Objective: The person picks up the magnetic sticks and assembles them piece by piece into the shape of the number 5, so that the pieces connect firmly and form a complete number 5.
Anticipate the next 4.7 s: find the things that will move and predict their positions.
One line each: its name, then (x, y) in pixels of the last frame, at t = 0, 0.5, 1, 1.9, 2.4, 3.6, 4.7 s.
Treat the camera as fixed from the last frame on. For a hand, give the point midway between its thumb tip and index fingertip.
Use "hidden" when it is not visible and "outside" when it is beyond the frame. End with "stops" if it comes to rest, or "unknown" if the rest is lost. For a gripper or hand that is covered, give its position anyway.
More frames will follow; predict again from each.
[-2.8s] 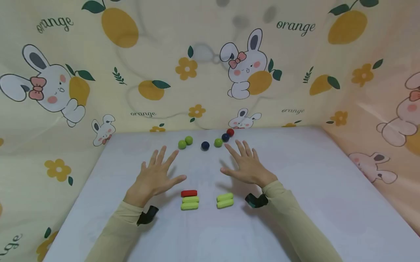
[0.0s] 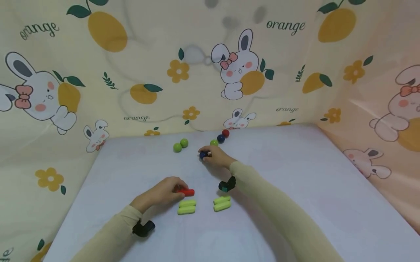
red magnetic stick: (186, 192) (191, 179) (195, 173) (199, 172) stops
dark blue magnetic ball: (203, 155) (210, 162) (214, 167) (213, 171) stops
left hand: (191, 192) (195, 180) (199, 174) (203, 173) (205, 174) (202, 173) (185, 168)
right hand: (205, 155) (213, 161) (216, 167) (216, 171) stops

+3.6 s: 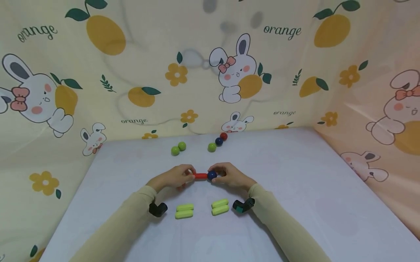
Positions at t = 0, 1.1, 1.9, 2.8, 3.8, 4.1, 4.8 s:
green magnetic ball: (175, 151) (175, 151) (175, 151) (175, 150) (172, 153) (170, 154) (169, 161)
left hand: (200, 176) (183, 171) (174, 157) (180, 148) (176, 152) (174, 153) (174, 160)

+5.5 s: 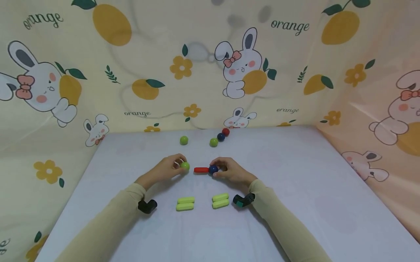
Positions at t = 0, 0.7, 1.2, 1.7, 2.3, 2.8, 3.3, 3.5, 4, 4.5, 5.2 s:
lime green magnetic stick: (186, 200) (186, 200) (186, 200) (186, 200) (186, 200) (186, 200) (186, 200) (186, 200) (187, 200) (188, 191) (189, 190)
left hand: (190, 166) (194, 168) (193, 169) (190, 170) (182, 174) (181, 180) (187, 190) (190, 194) (191, 199) (194, 191) (194, 186)

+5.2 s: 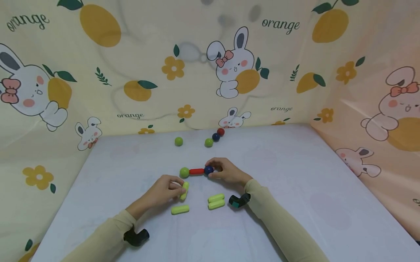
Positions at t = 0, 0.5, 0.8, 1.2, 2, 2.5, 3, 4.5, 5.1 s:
lime green magnetic stick: (184, 191) (183, 187) (183, 185) stops
right hand: (210, 171) (210, 170) (210, 170) (210, 171) (210, 171) (210, 170) (209, 170) (212, 145) (212, 152)

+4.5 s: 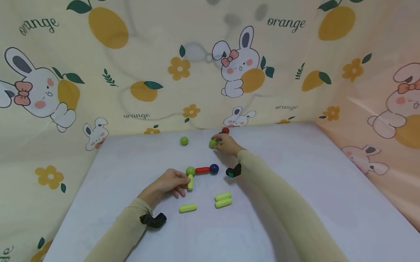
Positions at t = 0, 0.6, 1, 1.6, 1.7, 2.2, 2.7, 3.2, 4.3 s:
lime green magnetic stick: (190, 183) (191, 182) (190, 183) (190, 181) (190, 182) (190, 182) (190, 181) (191, 181) (190, 173)
green magnetic ball: (213, 144) (214, 150) (207, 165) (195, 192) (194, 194) (192, 196) (191, 195) (191, 193) (192, 186)
right hand: (218, 144) (217, 152) (210, 167) (199, 192) (198, 194) (196, 194) (195, 193) (197, 190) (202, 185)

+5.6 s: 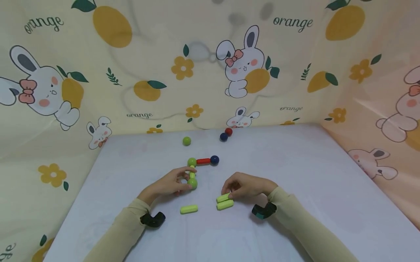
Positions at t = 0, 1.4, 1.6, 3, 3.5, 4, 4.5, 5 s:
lime green magnetic stick: (224, 197) (209, 181) (208, 181) (205, 183) stops
right hand: (229, 197) (213, 180) (213, 179) (211, 183) (212, 183) (212, 181) (211, 180) (220, 161)

